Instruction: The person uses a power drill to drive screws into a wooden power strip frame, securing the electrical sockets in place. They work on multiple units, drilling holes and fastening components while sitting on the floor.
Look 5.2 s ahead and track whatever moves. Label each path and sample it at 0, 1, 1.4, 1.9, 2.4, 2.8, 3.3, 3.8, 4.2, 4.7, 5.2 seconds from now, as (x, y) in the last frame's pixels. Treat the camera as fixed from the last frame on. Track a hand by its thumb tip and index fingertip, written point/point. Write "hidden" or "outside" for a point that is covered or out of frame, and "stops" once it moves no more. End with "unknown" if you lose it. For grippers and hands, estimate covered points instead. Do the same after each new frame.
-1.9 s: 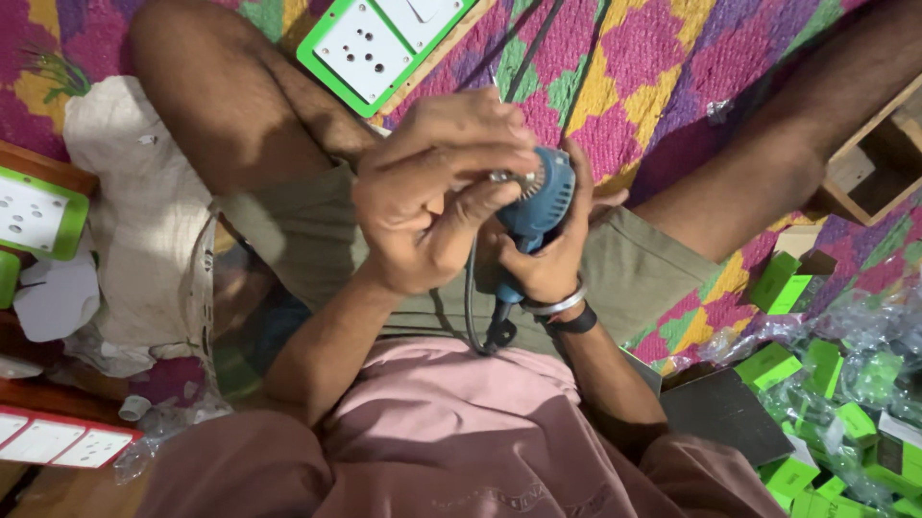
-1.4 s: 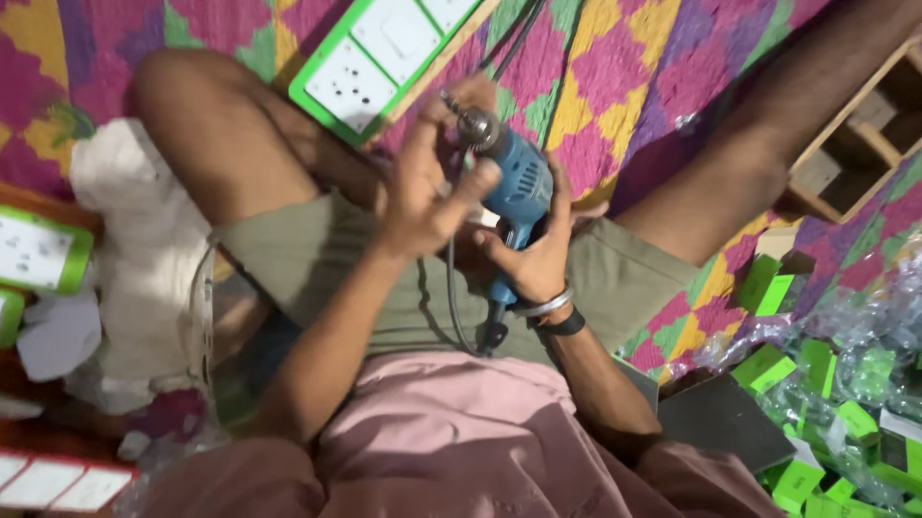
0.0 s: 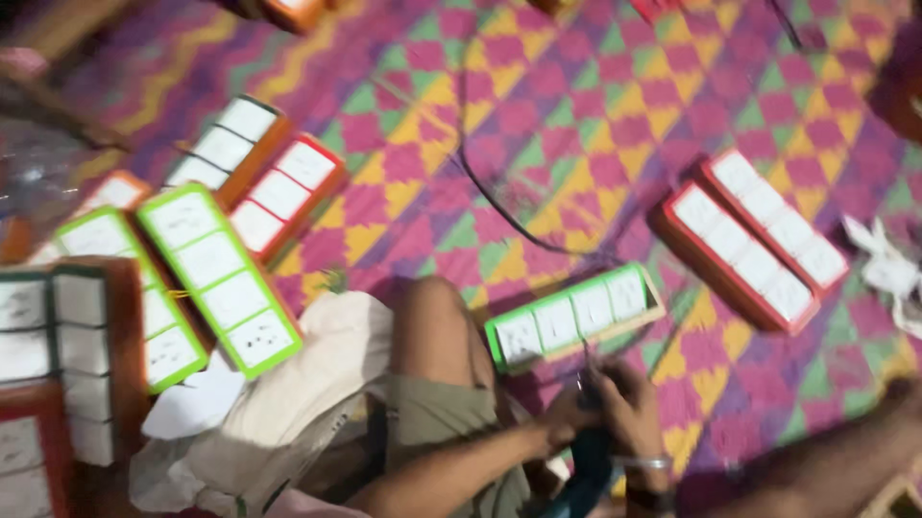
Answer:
left hand: (615, 421)/(622, 402) (614, 429)/(623, 419) (612, 429)/(626, 421) (605, 422)/(616, 413) (606, 422)/(618, 416) (610, 419)/(617, 418) (609, 420)/(619, 412) (615, 417)/(624, 402) (613, 421)/(623, 403) (612, 421)/(621, 416) (612, 421)/(620, 420)

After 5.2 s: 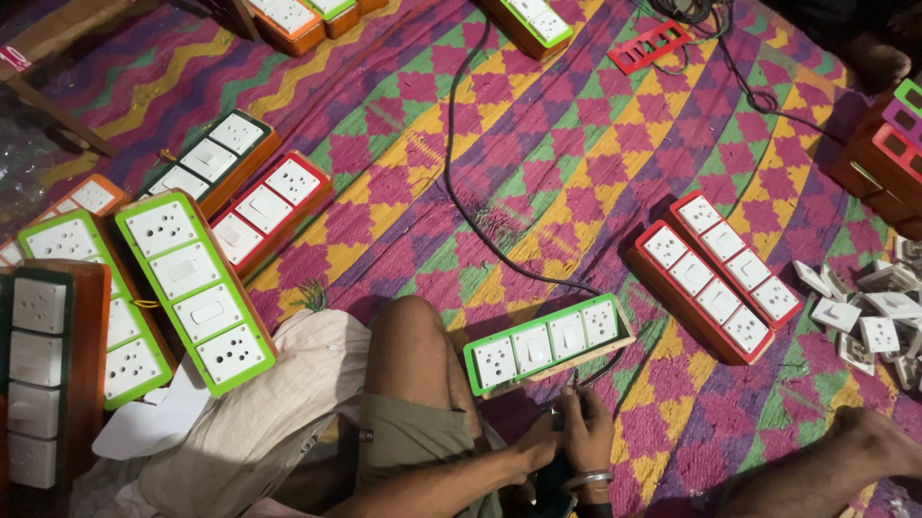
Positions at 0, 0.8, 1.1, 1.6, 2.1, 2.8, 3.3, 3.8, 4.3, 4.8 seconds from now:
blue power drill: (553, 466) (550, 457) (552, 467) (564, 457) (558, 460) (578, 449) (621, 457) (572, 422) (572, 428) (569, 429)
green socket and switch panel: (547, 342) (547, 342) (547, 342) (547, 342) (547, 342) (547, 342) (520, 347) (509, 345) stops
left hand: (579, 436)/(585, 436) (575, 428)/(584, 422) (578, 433)/(581, 422) (573, 430)/(580, 423) (573, 436)/(580, 432) (568, 411)/(582, 412) (498, 354)/(493, 327) (490, 351)/(493, 328) stops
right hand: (568, 390)/(564, 389) (564, 387)/(562, 384) (566, 389)/(567, 382) (589, 468)/(618, 460) (581, 480)/(548, 468) (592, 513)/(567, 481) (614, 500)/(594, 481) (557, 474)/(597, 421) (558, 474)/(561, 435) (554, 476)/(589, 426)

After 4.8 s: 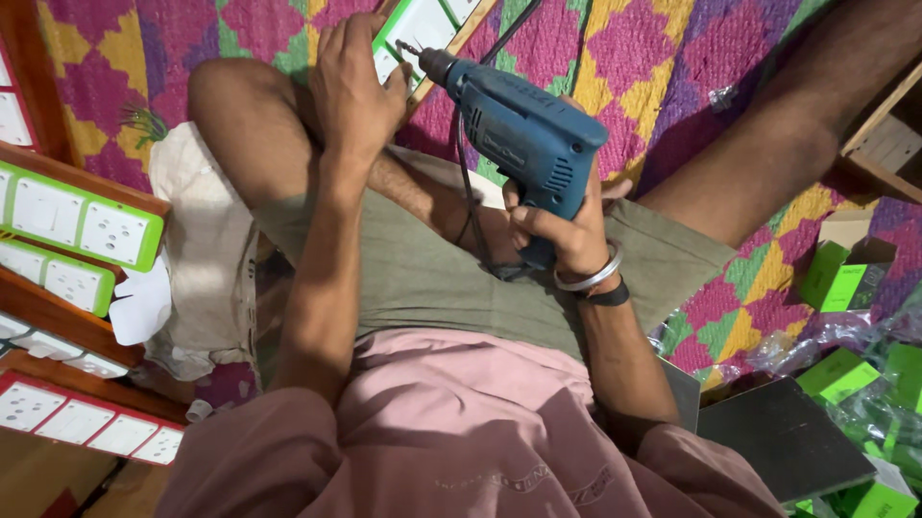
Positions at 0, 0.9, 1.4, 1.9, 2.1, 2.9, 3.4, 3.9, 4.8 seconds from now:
blue power drill: (530, 138) (539, 132) (568, 119) (594, 129) (594, 124) (687, 107) (661, 115) (657, 111) (652, 104)
green socket and switch panel: (421, 29) (422, 25) (423, 29) (437, 39) (436, 35) (434, 23) outside (374, 57) (452, 20)
left hand: (398, 65)/(378, 25) (401, 66)/(380, 24) (405, 70)/(382, 23) (424, 74)/(407, 21) (423, 77)/(408, 19) outside outside (303, 113)/(266, 62) (413, 60)/(385, 10)
right hand: (521, 215)/(564, 113) (523, 208)/(540, 125) (564, 199)/(543, 153) (573, 206)/(550, 153) (569, 202)/(549, 158) (642, 172)/(620, 143) (637, 181)/(609, 147) (638, 182)/(611, 146) (619, 178)/(597, 144)

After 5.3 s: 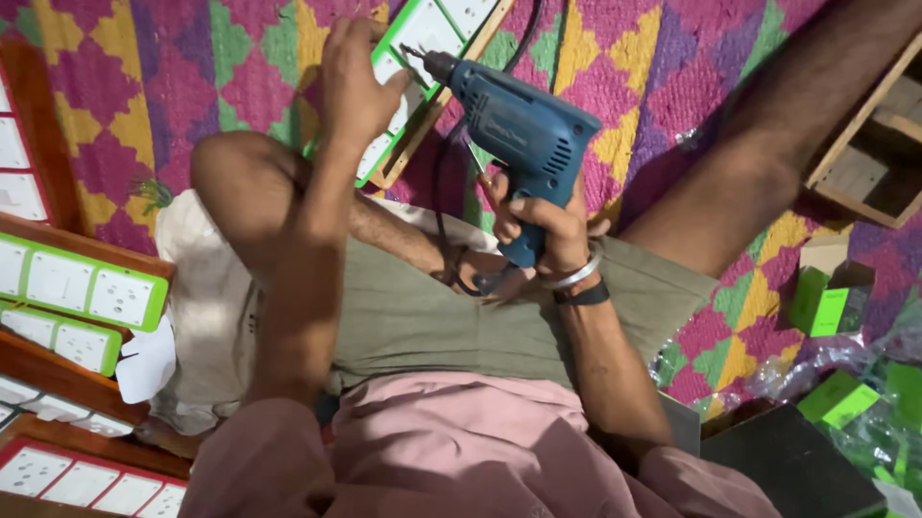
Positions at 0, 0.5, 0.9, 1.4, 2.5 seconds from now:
blue power drill: (526, 132) (545, 138) (645, 150) (613, 171) (445, 151)
green socket and switch panel: (411, 65) (415, 74) (410, 79) (419, 71) outside
wooden power strip box: (436, 101) (436, 101) (458, 87) (439, 112) outside
left hand: (406, 72)/(384, 37) (407, 78)/(384, 40) (388, 61)/(373, 50) (460, 103)/(378, 34) outside
right hand: (520, 205)/(512, 155) (544, 212)/(535, 164) (629, 209)/(615, 177) (625, 210)/(602, 187) (263, 103)/(251, 0)

